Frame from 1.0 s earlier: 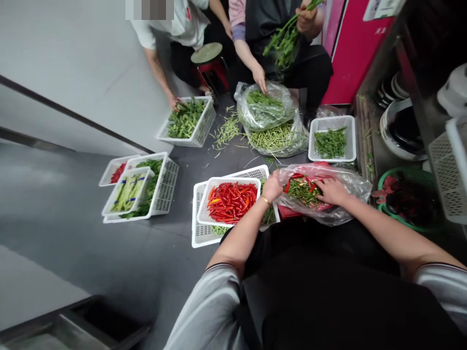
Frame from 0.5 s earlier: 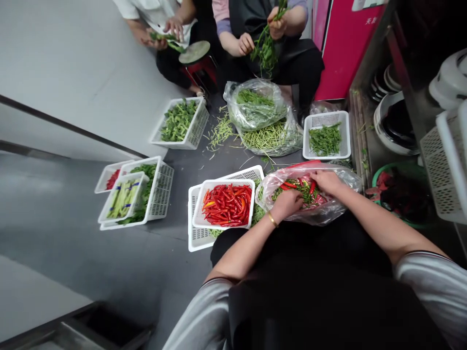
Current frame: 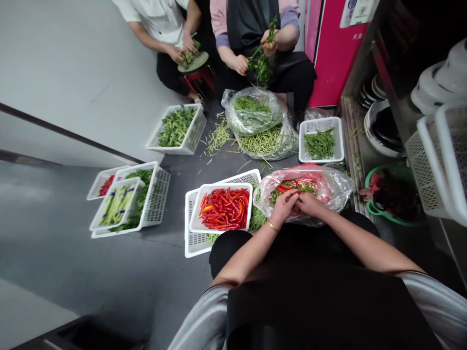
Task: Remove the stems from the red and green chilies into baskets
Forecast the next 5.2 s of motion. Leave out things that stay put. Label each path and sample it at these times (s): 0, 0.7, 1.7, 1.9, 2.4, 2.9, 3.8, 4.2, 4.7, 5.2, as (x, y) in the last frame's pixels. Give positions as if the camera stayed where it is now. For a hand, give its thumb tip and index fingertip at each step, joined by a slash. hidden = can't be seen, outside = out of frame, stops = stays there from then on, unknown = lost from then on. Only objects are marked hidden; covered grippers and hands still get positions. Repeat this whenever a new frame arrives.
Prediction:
bunch of red chilies: (290, 189) (281, 193) (281, 197) (282, 195) (274, 192) (277, 191) (277, 194) (284, 190) (279, 196) (274, 197)
left hand: (298, 193)/(298, 190) (287, 199)/(283, 204) (282, 184)/(281, 193) (287, 187)/(286, 196) (282, 189)/(279, 193) (282, 192)/(282, 193) (287, 190)/(284, 193) (296, 196)/(294, 190) (283, 188)/(282, 191) (281, 190)/(279, 186)
right hand: (293, 200)/(297, 206) (300, 193)/(302, 197) (289, 198)/(296, 205) (287, 203)/(293, 211) (291, 193)/(294, 191) (303, 203)/(304, 204) (293, 183)/(296, 183) (293, 188)/(292, 183) (288, 203)/(293, 209) (295, 183)/(296, 180)

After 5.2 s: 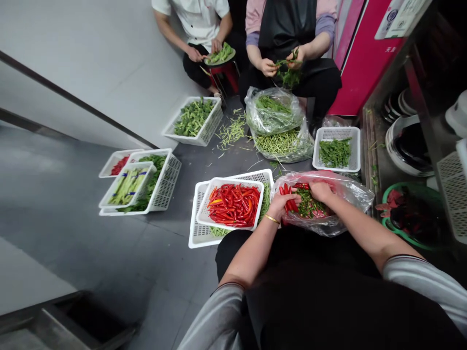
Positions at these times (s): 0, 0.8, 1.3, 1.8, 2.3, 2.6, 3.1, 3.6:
bunch of red chilies: (290, 200) (289, 199) (301, 200) (296, 197) (286, 193) (247, 188) (219, 190) (232, 203)
left hand: (299, 194)/(296, 190) (299, 197)/(296, 193) (313, 203)/(307, 201) (303, 192)/(302, 192) (288, 185)/(291, 185) (252, 181)/(254, 178) (232, 186)/(228, 185) (265, 197)/(259, 183)
right hand: (310, 189)/(310, 186) (304, 187)/(304, 185) (312, 205)/(314, 205) (304, 203)/(308, 208) (321, 201)/(319, 193) (293, 208)/(288, 201) (344, 210)/(339, 203) (354, 204)/(367, 197)

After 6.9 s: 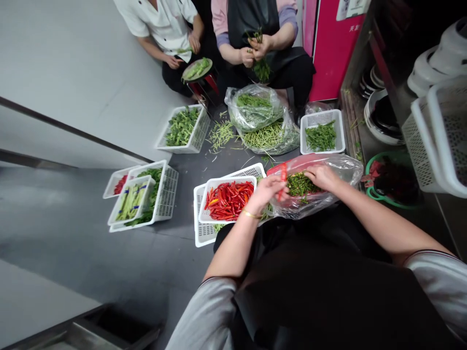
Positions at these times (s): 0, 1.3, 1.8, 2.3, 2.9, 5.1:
clear plastic bag of chili stems: (312, 186) (277, 138) (290, 149) (290, 149) (290, 149) (274, 162)
left hand: (287, 184)/(285, 185) (268, 135)/(267, 133) (290, 162)/(287, 154) (297, 179)/(295, 166) (296, 179)/(293, 166) (262, 156)/(257, 153)
right hand: (304, 174)/(305, 174) (358, 155)/(354, 156) (326, 169)/(326, 166) (323, 181)/(322, 183) (330, 168)/(331, 169) (320, 171)/(326, 169)

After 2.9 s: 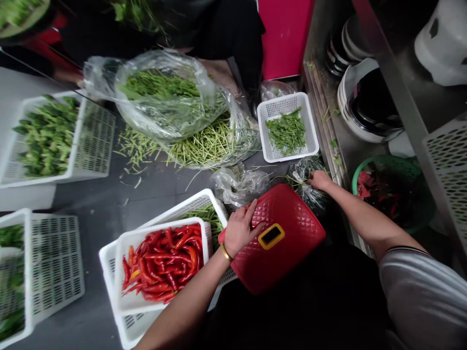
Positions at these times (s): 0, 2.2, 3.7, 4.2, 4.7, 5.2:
clear plastic bag of chili stems: (241, 185) (230, 181) (239, 183) stops
knotted plastic bag of green chilies: (308, 181) (308, 179) (311, 182) hidden (286, 243) (275, 245)
left hand: (263, 222)/(256, 199) (205, 179)/(196, 175) (248, 231)/(243, 219) (85, 236)/(167, 185) (254, 290)/(263, 254) (255, 290)/(259, 258)
right hand: (307, 181)/(308, 181) (294, 186)/(301, 179) (315, 139)/(335, 151) unknown

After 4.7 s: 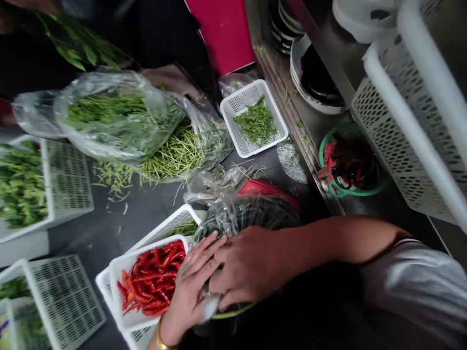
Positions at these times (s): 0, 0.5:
right hand: (202, 308)/(202, 307) (258, 171)/(258, 173)

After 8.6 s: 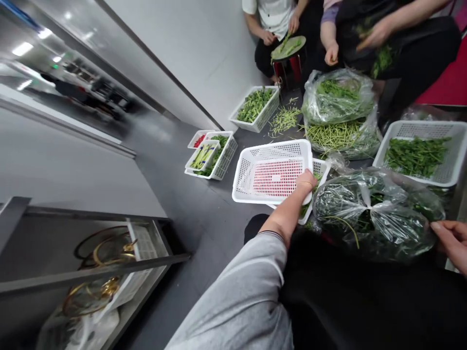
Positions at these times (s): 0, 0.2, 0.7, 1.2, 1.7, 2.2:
knotted plastic bag of green chilies: (376, 214) (376, 214) (381, 238) (367, 223) (366, 218) (369, 214)
left hand: (317, 179)/(307, 174) (318, 177)/(306, 170) (319, 248)/(322, 241) (324, 254)/(329, 242) (333, 249)/(345, 246) (373, 223)/(377, 211)
right hand: (435, 226)/(435, 229) (454, 227)/(456, 230) (355, 219)/(356, 215) (359, 197)/(364, 187) (394, 244)/(383, 230) (394, 221)/(390, 221)

